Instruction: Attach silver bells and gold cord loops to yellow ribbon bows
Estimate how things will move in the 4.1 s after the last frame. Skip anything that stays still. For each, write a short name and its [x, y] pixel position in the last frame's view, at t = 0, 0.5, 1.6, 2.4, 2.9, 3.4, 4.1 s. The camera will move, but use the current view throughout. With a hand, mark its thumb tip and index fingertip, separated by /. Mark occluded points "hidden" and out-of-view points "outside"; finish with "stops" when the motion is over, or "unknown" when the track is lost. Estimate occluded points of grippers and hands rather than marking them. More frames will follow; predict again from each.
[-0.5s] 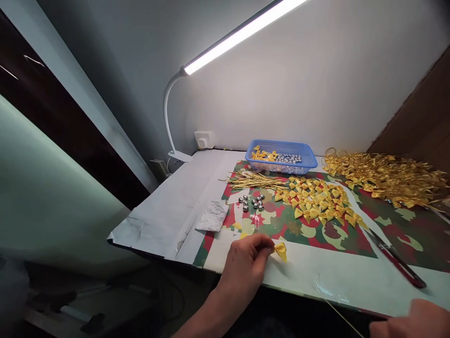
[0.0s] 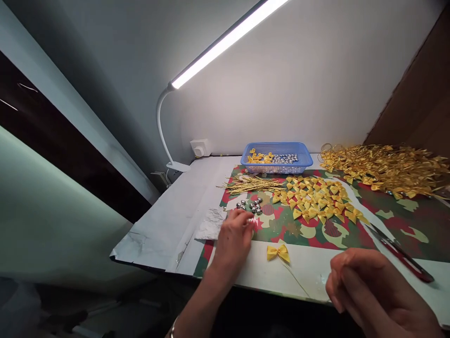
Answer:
thin gold cord: [297, 281] [297, 281] [317, 285] [320, 261] hidden hidden [301, 287]
small silver bell: hidden hidden [275, 250] outside hidden hidden hidden
left hand: [253, 224]/[260, 220] [246, 219]/[254, 219] [277, 253]/[277, 247] outside outside outside [243, 207]/[242, 202]

